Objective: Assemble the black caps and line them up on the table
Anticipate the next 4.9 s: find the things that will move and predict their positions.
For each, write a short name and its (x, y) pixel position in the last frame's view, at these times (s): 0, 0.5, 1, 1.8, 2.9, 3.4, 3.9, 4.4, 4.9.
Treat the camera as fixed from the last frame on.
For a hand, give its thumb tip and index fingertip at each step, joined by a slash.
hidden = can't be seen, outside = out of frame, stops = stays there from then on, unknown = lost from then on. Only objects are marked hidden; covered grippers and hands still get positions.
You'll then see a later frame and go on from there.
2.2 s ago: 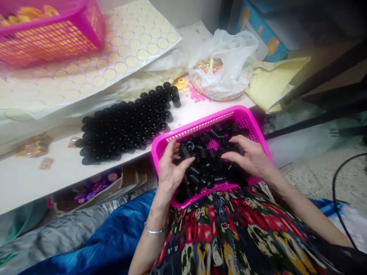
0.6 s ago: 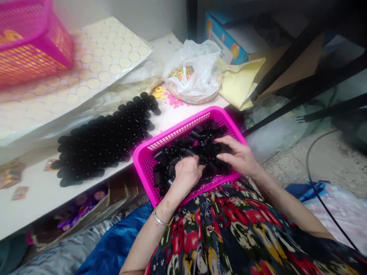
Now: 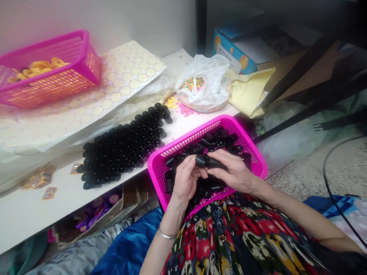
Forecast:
black cap: (201, 160) (198, 160) (196, 163) (188, 159) hidden hidden hidden hidden hidden
black cap: (215, 163) (210, 163) (209, 165) (198, 156) (172, 128) stops
black cap: hidden hidden hidden hidden hidden (172, 164) (175, 162) (174, 161) (183, 162)
black cap: hidden hidden hidden hidden hidden hidden (196, 157) (191, 160) (189, 160)
left hand: (196, 158)/(202, 160) (193, 159)/(199, 161) (193, 163)/(199, 164) (189, 163)/(190, 158) (181, 160)/(178, 162) (178, 167)/(173, 157) (176, 170)/(172, 159) (183, 166)/(177, 157) (186, 168)/(187, 158)
right hand: (212, 170)/(206, 158) (210, 170)/(203, 159) (209, 171)/(202, 162) (201, 161)/(195, 150) (184, 142)/(182, 144) (197, 165)/(197, 161) (196, 163)/(191, 157) (191, 167)/(185, 158) (193, 166)/(182, 161)

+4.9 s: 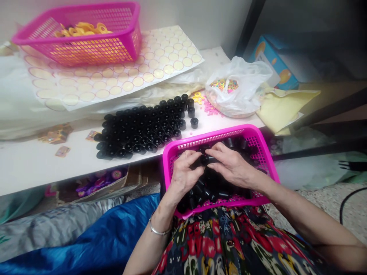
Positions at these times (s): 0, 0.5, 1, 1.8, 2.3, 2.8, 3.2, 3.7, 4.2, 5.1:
black cap: (194, 122) (194, 122) (194, 122) (188, 114) hidden hidden hidden hidden hidden hidden
black cap: (210, 159) (206, 160) (201, 117) (189, 104) hidden hidden hidden hidden hidden hidden
black cap: hidden hidden hidden hidden hidden (210, 165) (219, 163) (222, 159) (222, 162) (220, 163)
black cap: hidden hidden hidden hidden hidden hidden hidden (202, 157) (208, 164) (207, 164)
left hand: (202, 166)/(207, 156) (202, 165)/(202, 149) (186, 161)/(185, 156) (179, 166)/(182, 163) (179, 168)/(182, 165) (188, 167)/(193, 167) (194, 167)/(199, 166) (205, 171)/(204, 169) (214, 170)/(212, 161) (215, 172)/(211, 159)
right hand: (212, 165)/(203, 158) (212, 162)/(203, 159) (201, 122)/(202, 119) (190, 121)/(187, 111) (198, 159)/(196, 156) (213, 170)/(210, 167) (222, 167)/(216, 161) (225, 165)/(221, 156) (225, 161)/(220, 154) (221, 168)/(215, 158)

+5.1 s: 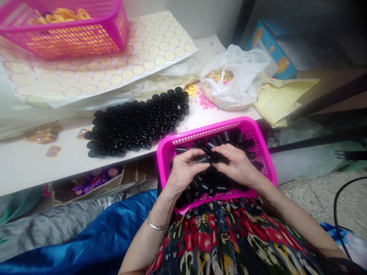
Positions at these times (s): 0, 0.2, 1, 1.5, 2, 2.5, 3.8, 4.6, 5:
black cap: (215, 157) (214, 158) (209, 155) (199, 110) (167, 83) (183, 98) hidden hidden hidden
black cap: hidden hidden hidden hidden hidden hidden (221, 150) (226, 141) (222, 145)
black cap: hidden hidden hidden hidden hidden hidden (203, 151) (210, 149) (211, 148)
left hand: (209, 166)/(206, 153) (211, 166)/(208, 154) (214, 160)/(210, 150) (200, 155)/(197, 142) (197, 159)/(198, 151) (195, 159)/(198, 151) (203, 157)/(202, 152) (218, 155)/(213, 148) (219, 152)/(215, 147)
right hand: (216, 162)/(210, 153) (218, 161)/(209, 151) (214, 162)/(204, 154) (198, 117)/(197, 112) (196, 103)/(186, 94) (185, 104)/(181, 92) (220, 157)/(216, 149) (226, 145)/(227, 136) (221, 150)/(223, 140)

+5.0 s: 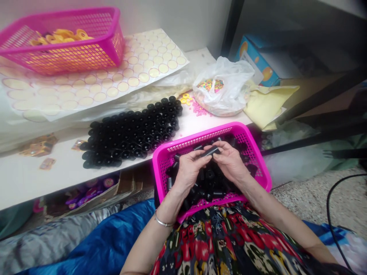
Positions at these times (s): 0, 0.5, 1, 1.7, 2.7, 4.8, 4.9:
black cap: (214, 150) (209, 151) (194, 131) (184, 110) hidden hidden hidden
left hand: (212, 157)/(209, 152) (205, 158)/(207, 147) (195, 141)/(193, 130) (202, 148)/(202, 145) (198, 157)/(199, 158) unknown
right hand: (213, 156)/(215, 145) (209, 157)/(202, 147) (193, 138)/(191, 136) (184, 117)/(187, 113) (222, 157)/(218, 153) (213, 158)/(211, 158) (217, 156)/(213, 154)

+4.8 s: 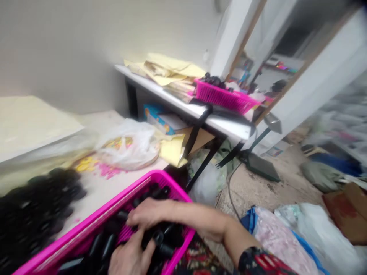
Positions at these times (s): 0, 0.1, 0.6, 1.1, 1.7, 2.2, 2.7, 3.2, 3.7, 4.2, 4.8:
black cap: (123, 217) (128, 214) (162, 214) (160, 219) (159, 214) (152, 225) (110, 219) (90, 181) (82, 195) stops
black cap: hidden hidden (143, 233) (131, 232) (140, 231) (135, 235) (97, 230) hidden hidden hidden hidden
right hand: (139, 228)/(137, 230) (142, 223)/(137, 223) (164, 225)/(159, 212) (161, 230)/(157, 213) (157, 224)/(158, 203) (152, 232)/(148, 215) (106, 221)/(96, 209) (95, 182)/(89, 182) unknown

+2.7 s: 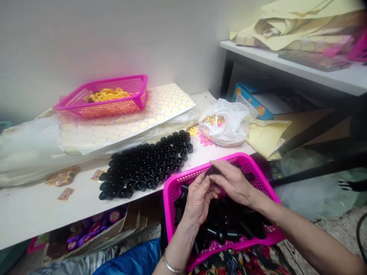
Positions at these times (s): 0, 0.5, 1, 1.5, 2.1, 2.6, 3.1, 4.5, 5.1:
pink basket of black caps: (222, 208) (222, 208) (222, 208) (222, 208) (222, 208) (222, 208) (214, 207) (222, 210) (222, 210)
black cap: (213, 172) (194, 141) (191, 148) stops
left hand: (212, 180)/(212, 174) (215, 198)/(214, 195) (218, 200)/(217, 197) (218, 201)/(218, 198) (217, 202)/(217, 198) (205, 200)/(206, 196) (175, 206)/(170, 199) (181, 225)/(176, 212) (211, 222)/(209, 212)
right hand: (213, 173)/(207, 161) (198, 142)/(194, 141) unknown

